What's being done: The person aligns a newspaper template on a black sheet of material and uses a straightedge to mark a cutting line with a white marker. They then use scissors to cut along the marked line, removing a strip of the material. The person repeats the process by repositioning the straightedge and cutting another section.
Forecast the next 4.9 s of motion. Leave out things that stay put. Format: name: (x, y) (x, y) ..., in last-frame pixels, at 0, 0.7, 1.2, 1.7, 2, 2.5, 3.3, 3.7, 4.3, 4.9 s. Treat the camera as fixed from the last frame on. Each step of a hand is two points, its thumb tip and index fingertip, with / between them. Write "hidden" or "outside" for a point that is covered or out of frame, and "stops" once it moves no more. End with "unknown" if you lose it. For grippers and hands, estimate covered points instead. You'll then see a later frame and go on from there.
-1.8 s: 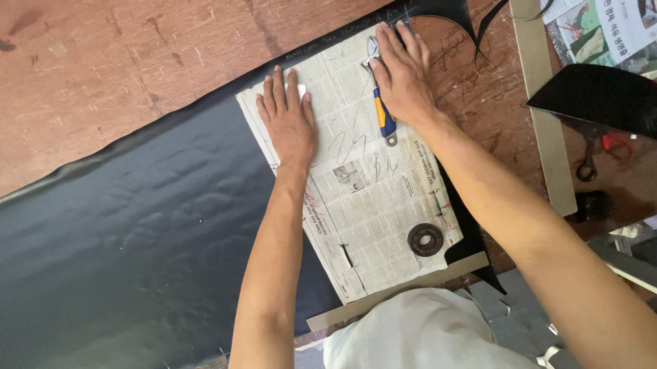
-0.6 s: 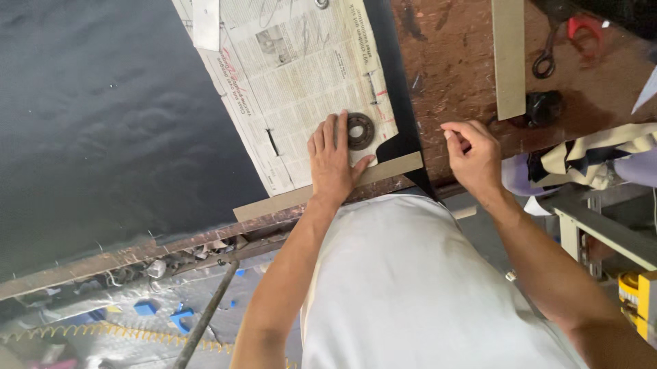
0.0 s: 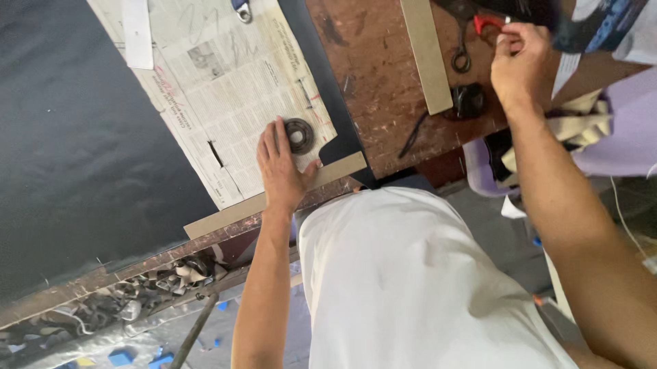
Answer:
white marker pen: hidden (537, 14) (424, 64) (344, 110) (341, 93) (335, 97) (333, 97) (332, 95) (340, 116) (327, 90)
left hand: (317, 165)/(278, 119) (320, 160)/(280, 113) (326, 145)/(286, 112) (332, 136)/(309, 92) (335, 141)/(311, 94) stops
right hand: (501, 38)/(502, 30) (529, 19)/outside (435, 57)/(432, 54) (329, 110)/(330, 105) (331, 94)/(326, 90) (324, 96)/(319, 85) (322, 96)/(318, 86) (322, 96)/(316, 86) (329, 112)/(321, 102) (319, 93)/(315, 82)

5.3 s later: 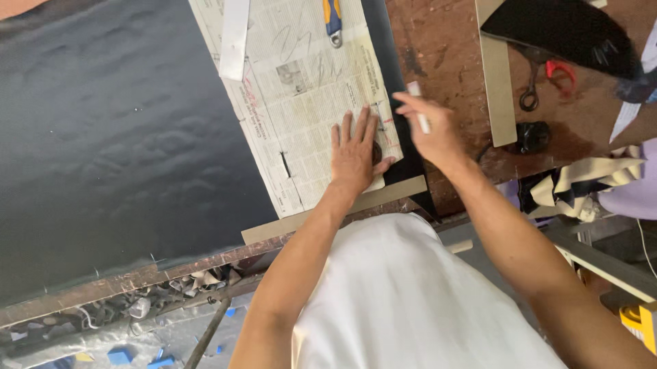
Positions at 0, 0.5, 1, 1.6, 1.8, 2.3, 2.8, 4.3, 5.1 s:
white marker pen: (419, 107) (525, 83) (480, 95) (343, 178) (331, 203) (331, 209) (331, 209) outside outside
short cardboard strip: (334, 210) (334, 210) (333, 210) (335, 208) (337, 208) (337, 210) (338, 211) (316, 136) (316, 136)
left hand: (391, 159)/(373, 114) (329, 161)/(315, 140) (285, 203)/(275, 189) (327, 226)/(299, 192) (312, 230)/(297, 206) (304, 232)/(297, 208) (305, 235)/(299, 211) (256, 43)/(235, 11) (270, 34)/outside
right hand: (414, 115)/(403, 97) (478, 92)/(512, 68) (433, 124)/(464, 83) (331, 184)/(322, 178) (325, 208)/(316, 201) (326, 214)/(318, 210) (328, 216)/(320, 210) outside outside

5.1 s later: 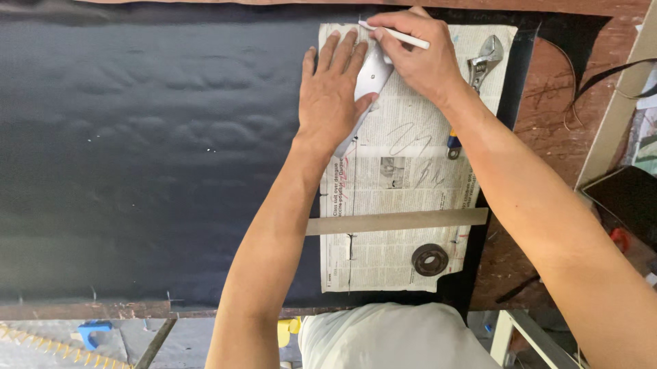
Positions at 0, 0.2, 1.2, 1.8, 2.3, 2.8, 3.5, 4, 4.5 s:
white marker pen: (395, 35) (392, 26) (571, 242) (526, 314) outside outside outside (511, 365) (478, 313)
short cardboard strip: (388, 221) (388, 221) (394, 234) (427, 247) stops
long cardboard straightedge: (621, 111) (621, 111) (570, 173) (571, 197) (611, 208) (609, 199) outside (649, 190) (501, 163)
thin black material scrap: (611, 74) (611, 74) (611, 74) (611, 74) (611, 74) (632, 9) outside outside outside
left hand: (375, 99)/(364, 42) (377, 103)/(370, 41) (397, 221)/(403, 201) (429, 149)/(431, 126) (575, 151)/(621, 102) unknown
right hand: (379, 30)/(372, 17) (383, 23)/(379, 5) (529, 235)/(562, 226) (494, 301)/(520, 291) (521, 349)/(557, 350) (512, 364)/(545, 365) outside (475, 352)/(511, 348) (441, 313)/(472, 299)

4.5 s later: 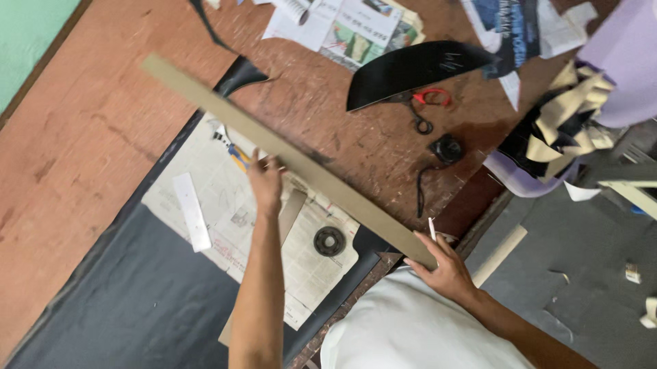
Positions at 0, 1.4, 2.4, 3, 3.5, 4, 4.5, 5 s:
white marker pen: (433, 236) outside outside outside outside outside outside outside
long cardboard straightedge: (287, 156) (263, 147) (263, 147) (265, 146) (263, 143) (263, 141) (263, 144) (259, 145)
left hand: (272, 158)/(260, 148) (318, 200)/(280, 174) (319, 200)/(281, 173) (321, 198)/(281, 171) (322, 198)/(282, 171) (323, 197)/(283, 170) (320, 198)/(281, 172) (318, 201)/(279, 174)
right hand: (409, 263)/(418, 231) outside outside outside outside outside outside outside

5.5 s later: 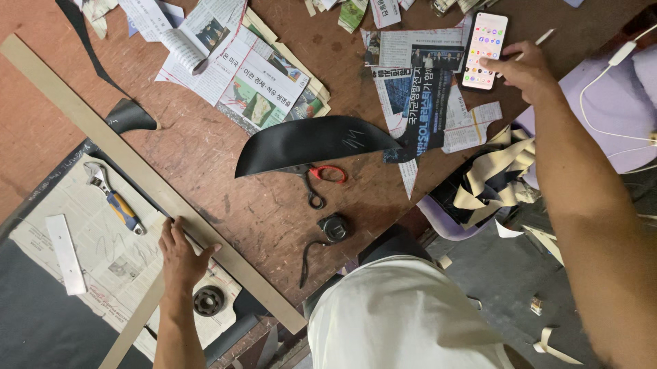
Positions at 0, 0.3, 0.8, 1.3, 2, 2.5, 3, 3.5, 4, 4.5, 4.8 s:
white marker pen: (532, 48) (532, 47) (527, 51) (530, 46) (527, 49) (529, 62) (421, 158) (294, 283) (297, 283) (301, 285) (303, 285)
long cardboard straightedge: (154, 184) (155, 184) (152, 184) (152, 183) (151, 182) (156, 188) (182, 202) (203, 217) (197, 199) (200, 189) (197, 188)
adjustable wrench with blue and yellow handle: (114, 199) (114, 199) (114, 199) (114, 199) (114, 199) (114, 199) (114, 199) (114, 199) (117, 196) (126, 192) (126, 192)
left hand: (219, 248)/(178, 218) (219, 247)/(178, 218) (219, 248)/(179, 218) (219, 247)/(177, 218) (219, 248)/(178, 218) (221, 245)/(180, 217) (225, 241)/(182, 212) (231, 234)/(190, 208) (147, 189)/(119, 178) (130, 169)/(105, 156) (126, 162)/(104, 152)
right hand: (478, 62)/(502, 50) (477, 73)/(502, 53) (482, 54)/(498, 51) (477, 69)/(499, 52) (477, 46)/(498, 56) (509, 45)/(507, 43) (407, 164)/(402, 148) (282, 307)/(278, 274) (284, 304)/(283, 274) (285, 304)/(286, 276) (286, 303)/(288, 276)

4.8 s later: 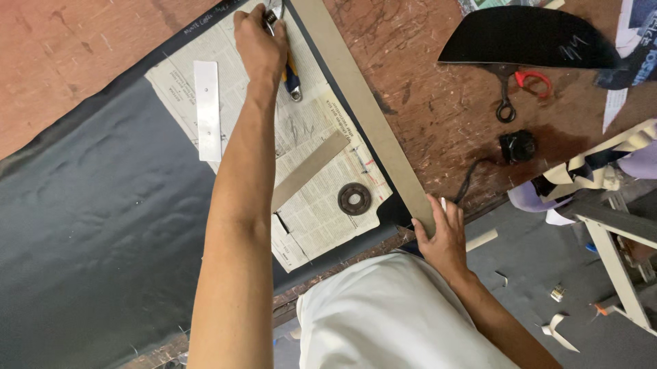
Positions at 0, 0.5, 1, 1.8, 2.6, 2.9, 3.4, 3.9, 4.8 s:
long cardboard straightedge: (346, 74) (344, 72) (342, 68) (344, 71) (341, 74) (346, 80) (354, 88) (350, 79) (353, 84)
left hand: (281, 18)/outside (277, 17)/outside (283, 30)/(259, 2) (281, 19)/outside (280, 27)/outside (290, 28)/(270, 11) (357, 116)/(331, 72) (363, 121)/(335, 69) (365, 130)/(334, 68)

